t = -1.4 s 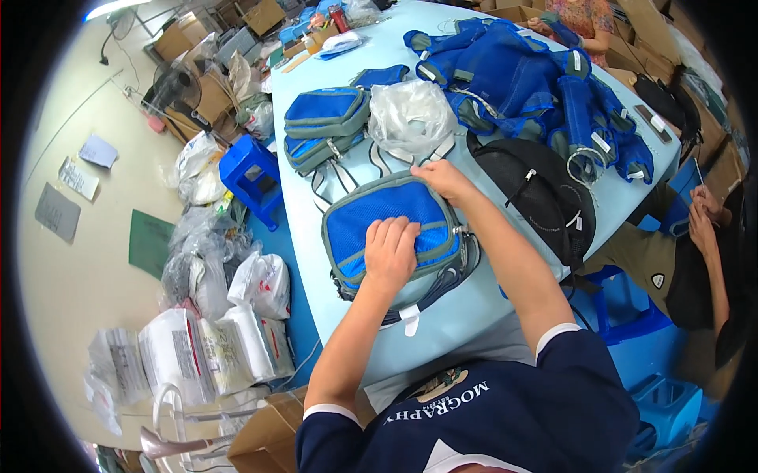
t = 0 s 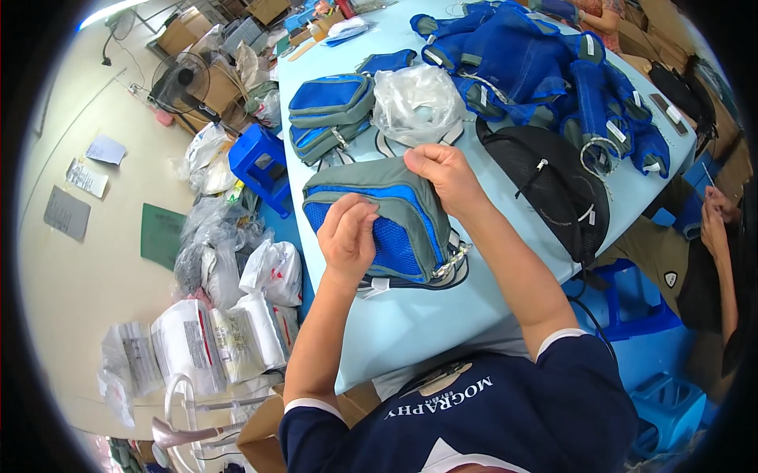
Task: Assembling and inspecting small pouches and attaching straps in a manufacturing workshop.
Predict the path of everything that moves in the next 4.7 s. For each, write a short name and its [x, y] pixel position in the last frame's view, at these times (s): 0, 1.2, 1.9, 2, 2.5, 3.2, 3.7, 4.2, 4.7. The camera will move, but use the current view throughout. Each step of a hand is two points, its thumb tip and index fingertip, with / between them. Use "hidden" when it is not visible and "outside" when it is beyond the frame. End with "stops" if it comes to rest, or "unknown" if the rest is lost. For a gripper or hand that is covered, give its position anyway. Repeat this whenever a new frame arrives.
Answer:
blue and gray-green pouch with bundled strap: [381, 222] [365, 231] [365, 225] [371, 224] [377, 226] [374, 222] [392, 220] [387, 220] [388, 228]
left hand: [375, 209]/[372, 206] [387, 220]/[384, 210] [395, 172]/[394, 173] [400, 164]/[400, 168] [407, 155]/[403, 148] [419, 187]/[406, 176] [350, 195]/[338, 184] [313, 217]/[336, 225] [318, 223]/[340, 241]
right hand: [407, 154]/[405, 170] [391, 166]/[391, 176] [410, 185]/[415, 172] [412, 189]/[419, 173] [418, 173]/[415, 169] [420, 149]/[414, 148] [433, 154]/[421, 158] [433, 161]/[425, 167] [439, 161]/[432, 172]

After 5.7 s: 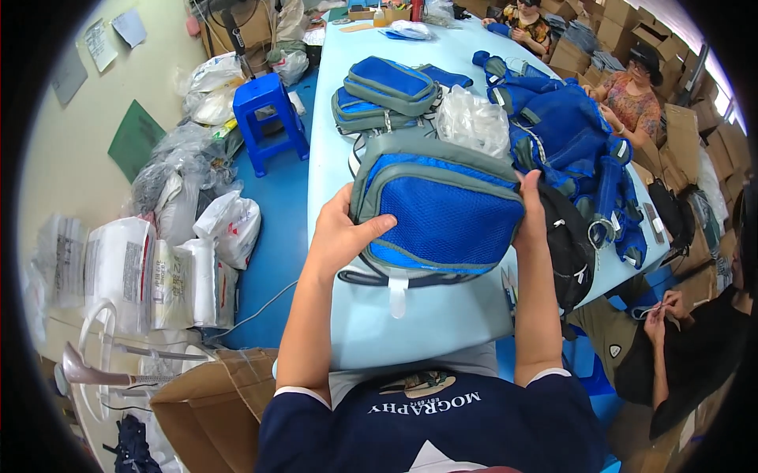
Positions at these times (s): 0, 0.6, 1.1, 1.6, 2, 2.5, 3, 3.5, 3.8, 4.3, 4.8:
blue and gray-green pouch with bundled strap: [437, 208] [418, 229] [414, 241] [404, 235] [400, 232] [393, 234] [390, 238] [391, 239] [400, 232] [396, 239] [414, 240]
left hand: [396, 219]/[384, 194] [365, 259]/[382, 241] [382, 317]/[375, 310] [352, 287]/[364, 300] [362, 285]/[380, 295] [422, 280]/[429, 287] [431, 284]/[435, 281] [435, 284]/[438, 285] [431, 251]/[429, 244] [422, 182]/[416, 183] [443, 174]/[436, 191]
right hand: [542, 169]/[494, 164] [486, 205]/[478, 203] [491, 239]/[491, 244] [473, 264]/[471, 267] [466, 246]/[463, 250] [460, 256]/[450, 256] [458, 236]/[448, 241] [453, 213]/[449, 223] [464, 190]/[474, 180] [448, 188]/[450, 183] [466, 181]/[460, 179]

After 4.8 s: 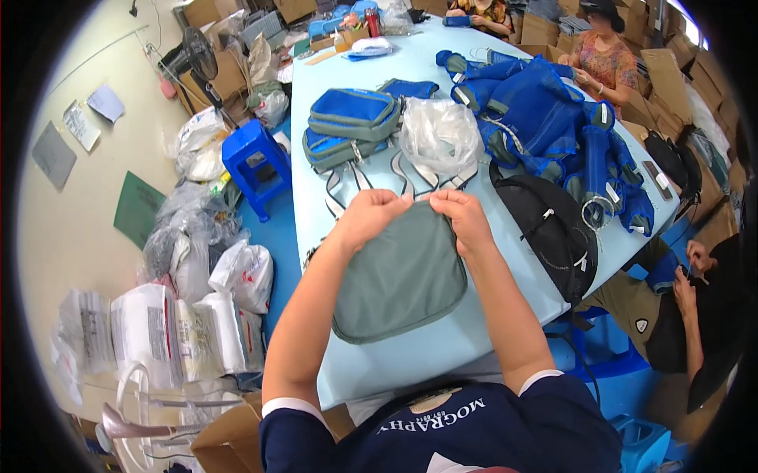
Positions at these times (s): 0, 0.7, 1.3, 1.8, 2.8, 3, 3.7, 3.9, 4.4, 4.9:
blue and gray-green pouch with bundled strap: [394, 270] [397, 275] [397, 274] [403, 272] [406, 280] [405, 284] [404, 293] [400, 286] [412, 265] [401, 268]
left hand: [408, 198]/[407, 216] [338, 220]/[336, 221] [334, 240]/[328, 242] [326, 227]/[337, 228] [361, 263]/[351, 249] [360, 267]/[350, 252] [352, 267]/[337, 242] [349, 258]/[337, 236] [312, 297]/[318, 306] [351, 313]/[358, 332]
right hand: [433, 200]/[428, 199] [446, 200]/[439, 201] [446, 199]/[440, 202] [455, 198]/[448, 202] [452, 197]/[451, 204] [452, 198]/[452, 204] [363, 249]/[360, 238] [363, 231]/[367, 233] [460, 203]/[470, 198] [462, 281]/[474, 292]

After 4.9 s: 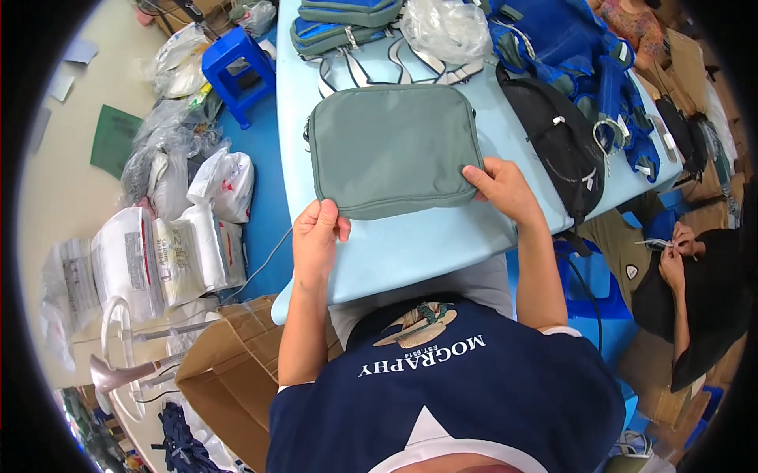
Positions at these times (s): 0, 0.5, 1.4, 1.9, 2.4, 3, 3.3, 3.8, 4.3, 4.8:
blue and gray-green pouch with bundled strap: [394, 150] [381, 142] [309, 98] [357, 142] [367, 144] [384, 137] [377, 137] [386, 133] stops
left hand: [335, 199]/[342, 223] [365, 213]/[340, 169] [258, 129]/[266, 108] [316, 104]/[319, 105] [404, 228]/[388, 204] [344, 209]/[351, 188] [379, 226]/[383, 196] [381, 211]/[388, 195] [389, 209]/[399, 192] [389, 208]/[400, 192]
right hand: [463, 172]/[474, 188] [438, 183]/[445, 199] [454, 100]/[408, 81] [450, 150]/[415, 143] [434, 204]/[426, 203] [432, 206]/[427, 189] [438, 212]/[430, 190] [442, 202]/[444, 186] [413, 214]/[413, 195] [411, 210]/[416, 198]

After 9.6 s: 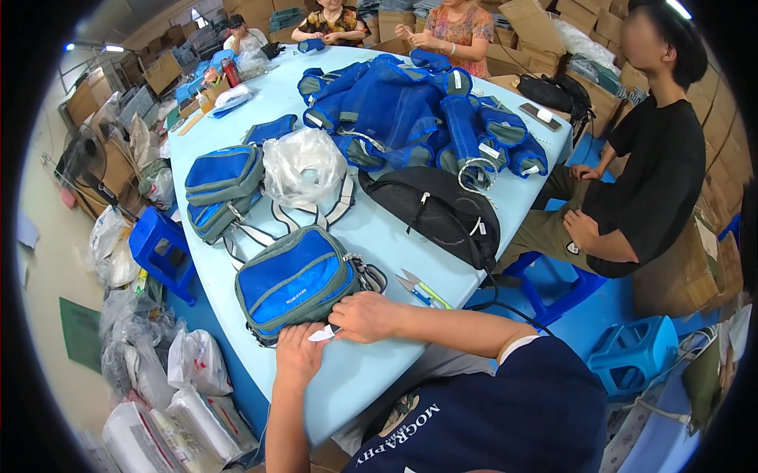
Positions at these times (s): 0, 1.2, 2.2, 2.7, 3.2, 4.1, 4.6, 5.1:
left hand: [327, 339]/[322, 327] [325, 338]/[318, 328] [323, 335]/[317, 326] [325, 335]/[318, 325] [322, 335]/[318, 322] [290, 364]/[277, 347] [302, 358]/[292, 339] [307, 361]/[297, 351]
right hand: [342, 339]/[345, 323] [336, 340]/[336, 326] [335, 339]/[338, 323] [337, 339]/[339, 324] [337, 339]/[340, 323] [403, 286]/[402, 277] [376, 318]/[361, 305] [384, 306]/[373, 297]

